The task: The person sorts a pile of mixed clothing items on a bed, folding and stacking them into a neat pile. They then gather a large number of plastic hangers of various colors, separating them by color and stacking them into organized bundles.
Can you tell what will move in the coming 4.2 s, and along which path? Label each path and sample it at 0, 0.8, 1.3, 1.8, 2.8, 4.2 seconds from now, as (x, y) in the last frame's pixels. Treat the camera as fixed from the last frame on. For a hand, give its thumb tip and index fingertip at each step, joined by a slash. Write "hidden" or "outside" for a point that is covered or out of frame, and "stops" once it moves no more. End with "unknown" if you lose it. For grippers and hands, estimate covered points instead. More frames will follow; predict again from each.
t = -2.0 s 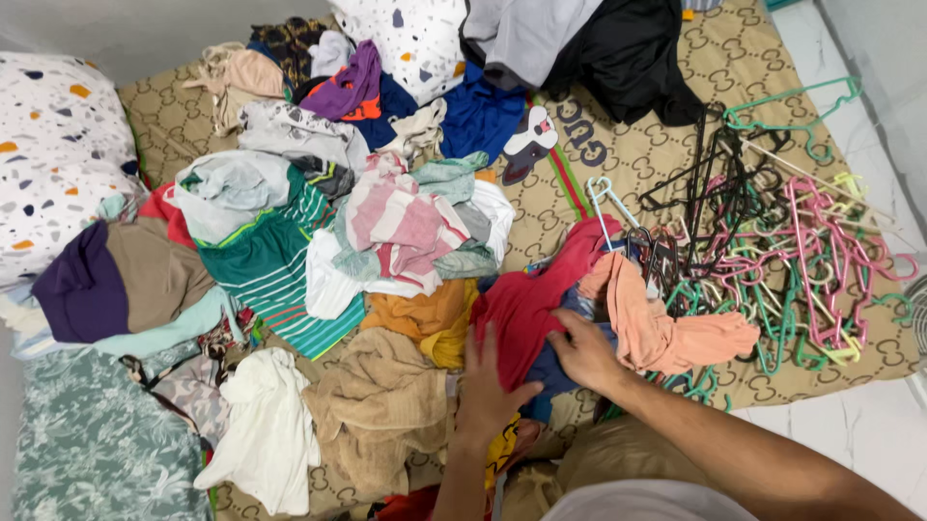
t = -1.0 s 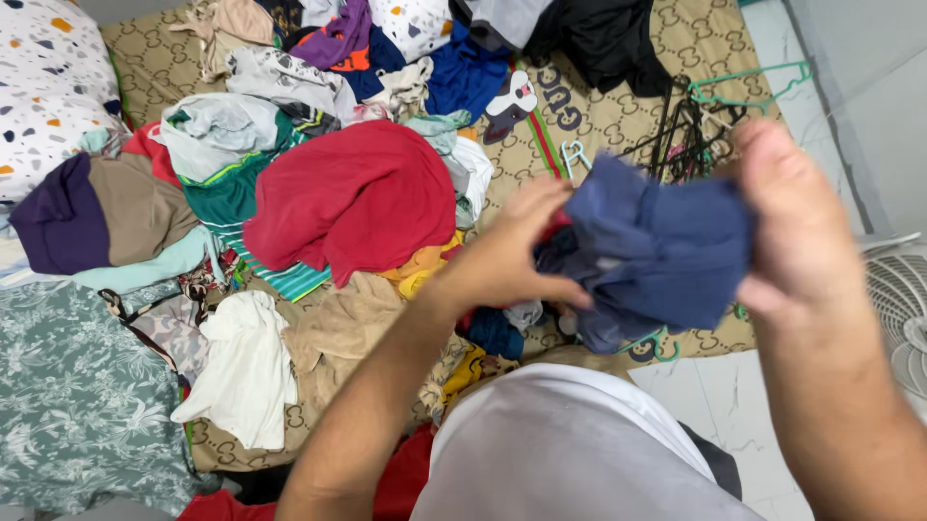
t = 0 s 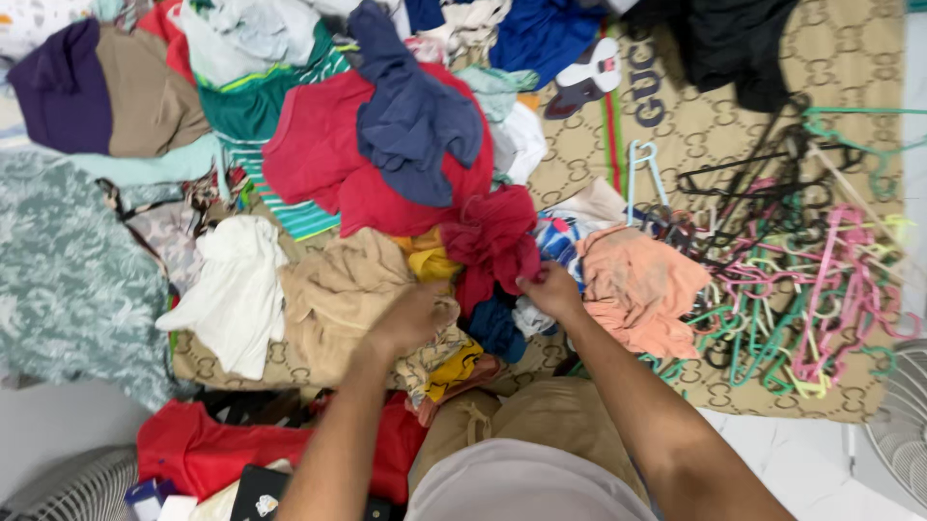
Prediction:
crimson garment: (492, 239) (402, 166) (374, 87) stops
peach garment: (640, 287) (640, 287) (651, 269) (624, 285) (119, 360) (243, 307)
light blue hanger: (645, 177) (645, 177) (645, 177) (645, 177) (50, 268) (205, 213)
left hand: (455, 311)/(445, 280) (289, 107)/(310, 88) (457, 306)/(444, 275) (514, 339)/(513, 329) (116, 386)/(60, 345) (298, 193)/(288, 191)
right hand: (523, 281)/(539, 272) (586, 368)/(589, 353) (637, 327)/(673, 294) (613, 344)/(600, 332) (517, 280)/(516, 269) (384, 247)/(386, 235)

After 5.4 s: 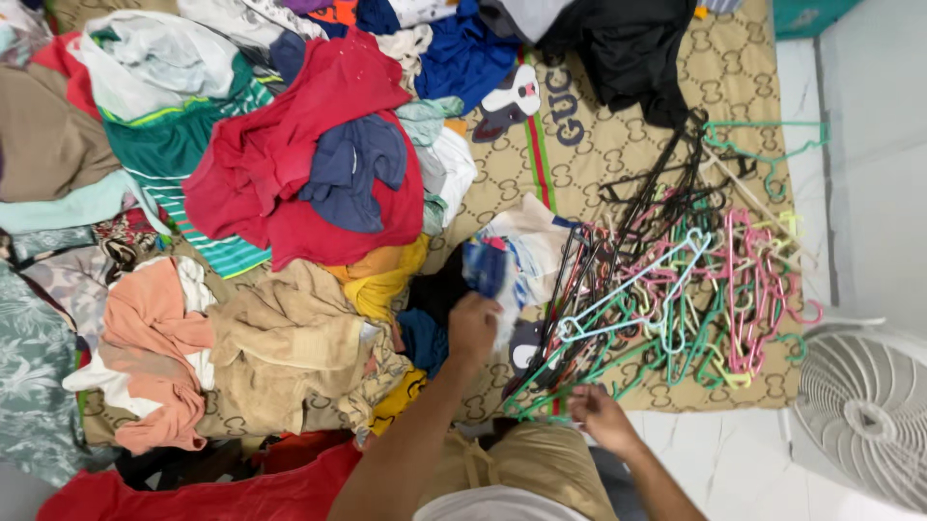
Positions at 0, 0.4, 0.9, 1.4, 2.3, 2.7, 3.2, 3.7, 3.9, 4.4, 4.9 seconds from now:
blue and white patterned garment: (510, 268) (560, 332) (370, 94) hidden hidden hidden outside stops
teal blue garment: (422, 340) (422, 340) (422, 340) (422, 340) (487, 319) (536, 320) (403, 315) hidden hidden hidden hidden
small black garment: (439, 289) (439, 289) (439, 289) (484, 279) (497, 267) (468, 299) (460, 362) outside stops
yellow and pink printed clothes: (388, 394) (388, 394) (388, 394) (381, 395) (392, 407) (411, 365) (306, 341) (306, 341) (306, 341) (403, 322) (432, 298)
tan towel: (287, 344) (287, 344) (287, 344) (287, 344) (287, 344) (287, 344) (287, 344) (287, 344) (307, 334) (298, 332) (336, 354)
left hand: (490, 315)/(498, 311) (542, 434)/(538, 433) (365, 367)/(369, 367) (367, 384)/(364, 373) (406, 441)/(353, 418) (457, 376)/(444, 351) (442, 291)/(451, 275) (256, 239)/(249, 230) (357, 350)/(313, 330) (327, 358)/(323, 345) (439, 395)/(438, 377)
right hand: (569, 399)/(572, 384) (560, 329)/(569, 306) (389, 76)/(392, 41) (461, 328)/(455, 305) (530, 322)/(524, 308) (546, 315)/(525, 300) (465, 278)/(455, 249) outside (406, 215)/(411, 203) (470, 308)/(476, 301) (647, 200)/(599, 175)

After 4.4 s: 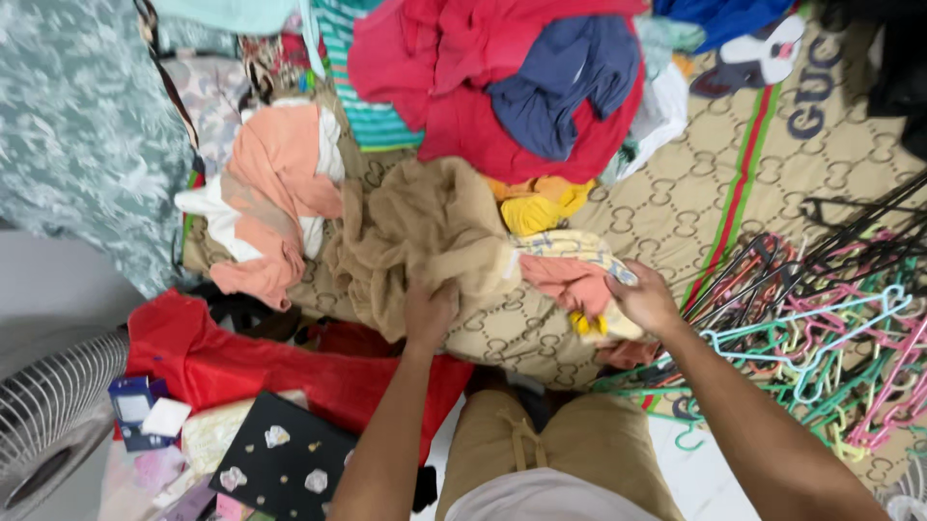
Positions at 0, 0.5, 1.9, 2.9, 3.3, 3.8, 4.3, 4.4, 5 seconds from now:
yellow and pink printed clothes: (577, 287) outside (213, 92) stops
tan towel: (420, 239) (494, 301) (489, 290) (580, 320) (449, 275) (436, 250) stops
green hanger: hidden hidden hidden hidden hidden hidden (680, 367) (691, 361) (651, 307)
left hand: (449, 280)/(442, 262) (601, 384)/(594, 359) (363, 291)/(351, 274) (582, 364)/(567, 262) (510, 296)/(483, 223) (504, 371)/(514, 326) (716, 394)/(709, 363) (699, 385)/(687, 355) (631, 345)/(621, 342)
right hand: (606, 277)/(608, 268) outside (576, 270)/(579, 264) (697, 425)/(766, 304) (450, 396)/(477, 278) (628, 387)/(631, 367) (703, 405)/(699, 397) (720, 376)/(705, 373) (773, 353)/(767, 352)

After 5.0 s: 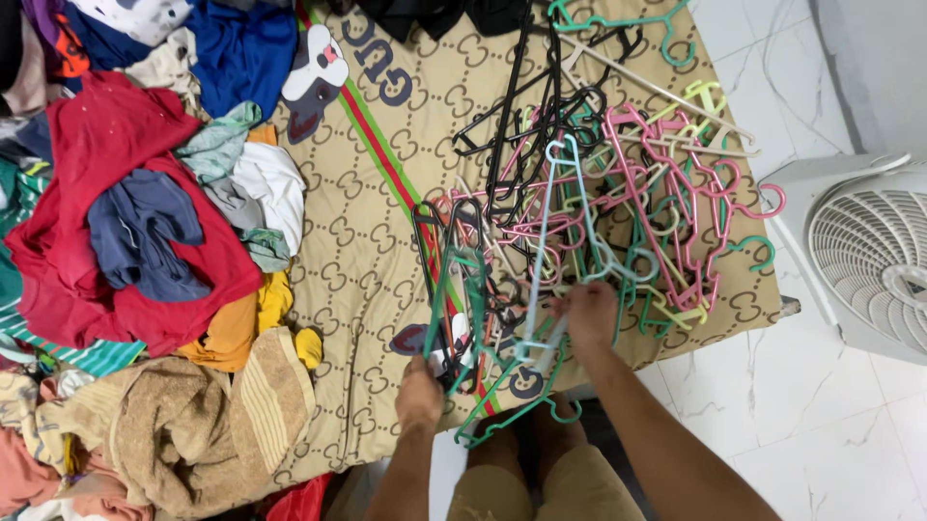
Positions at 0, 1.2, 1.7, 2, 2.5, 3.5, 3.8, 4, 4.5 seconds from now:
green hanger: (456, 311) (316, 333) stops
bunch of black hangers: (521, 130) (449, 266) (501, 269) (603, 253) (606, 214) outside (677, 22) (631, 18) outside
left hand: (428, 368)/(429, 367) (449, 357)/(427, 331) (536, 363)/(480, 324) (590, 314)/(553, 300) (439, 319)/(439, 325) (497, 186)/(483, 183) (564, 170)/(559, 176) (618, 144)/(607, 142) (641, 123)/(621, 123)
right hand: (578, 286)/(579, 285) (487, 293)/(495, 275) (566, 271)/(568, 260) (615, 252)/(603, 263) (613, 223)/(608, 238) outside/(750, 2) (677, 58)/(700, 50) (629, 83)/(637, 64) outside

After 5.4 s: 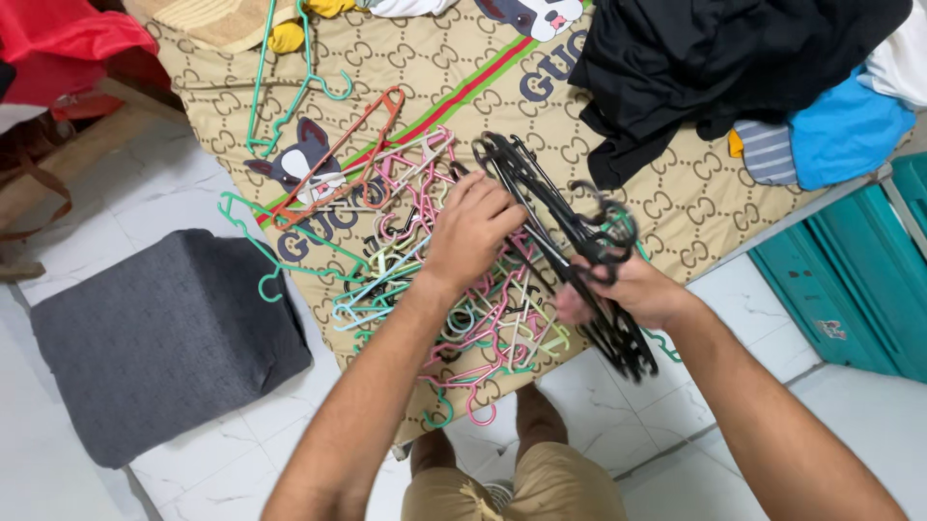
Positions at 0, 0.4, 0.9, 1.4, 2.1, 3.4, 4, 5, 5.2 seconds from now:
bunch of black hangers: (572, 253) (652, 289) (660, 306) (595, 187) (627, 268) (509, 296) (453, 339) (594, 297) (593, 308)
tangle of pink, yellow and green hangers: (456, 289) (456, 289) (456, 289) (451, 280) (490, 168) (487, 120) stops
left hand: (510, 220)/(520, 210) (518, 232)/(505, 221) (503, 203)/(493, 213) (529, 242)/(503, 205) (451, 195)/(434, 166) (430, 339)/(451, 336) (404, 366)/(410, 365) (416, 280)/(417, 272) (409, 314)/(412, 297)
right hand: (584, 278)/(571, 269) (638, 285)/(641, 295) (629, 313)/(637, 320) (573, 247)/(585, 237) (589, 291)/(595, 293) (453, 343)/(457, 336) (413, 359)/(420, 347) (549, 297)/(564, 277) (550, 319)/(566, 302)

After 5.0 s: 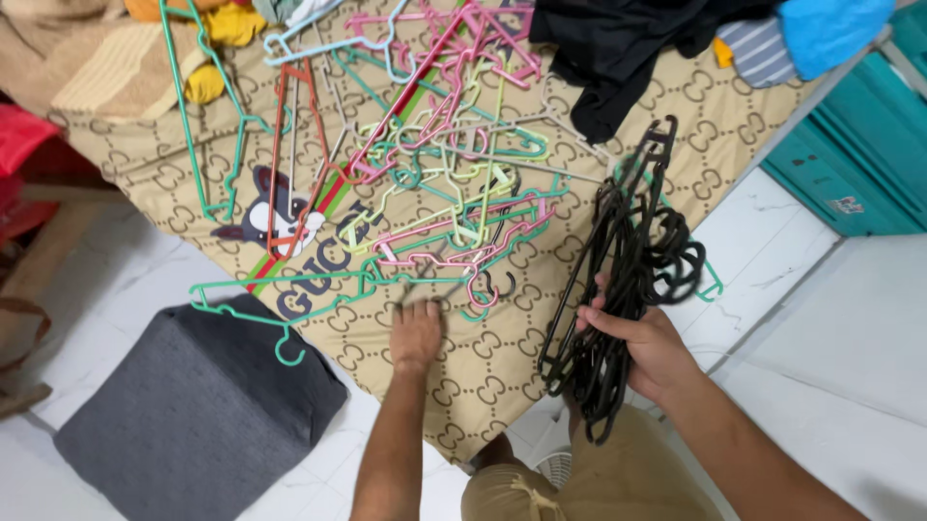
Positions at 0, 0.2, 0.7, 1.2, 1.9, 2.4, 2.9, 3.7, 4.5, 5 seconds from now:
bunch of black hangers: (623, 282) (637, 316) (564, 499) outside (502, 324) (492, 315) (463, 317) stops
green hanger: (702, 275) (702, 275) (702, 275) (702, 275) (702, 275) (702, 275) (667, 224) (387, 346) (162, 481) (282, 388)
green hanger: (282, 304) (282, 304) (282, 304) (282, 304) (282, 304) (282, 304) (291, 298) (336, 337) (230, 450) (327, 366)
green hanger: (449, 263) (449, 263) (449, 263) (449, 263) (449, 263) (449, 263) (449, 263) (449, 263) (373, 307) (348, 320)
left hand: (432, 318)/(429, 308) (438, 354)/(434, 335) (402, 442)/(431, 422) outside/(419, 500) (424, 371)/(426, 370) (372, 339)/(363, 338) (349, 301)/(341, 285) (303, 291)/(322, 273) (200, 424)/(202, 404) (293, 326)/(296, 316)
right hand: (591, 315)/(594, 283) (601, 338)/(607, 310) (525, 426)/(536, 394) (420, 502)/(416, 479) (468, 358)/(481, 364) (466, 379)/(491, 344) (655, 268)/(664, 264) (483, 311)/(489, 316) (332, 366)/(356, 354) (340, 359)/(344, 364)

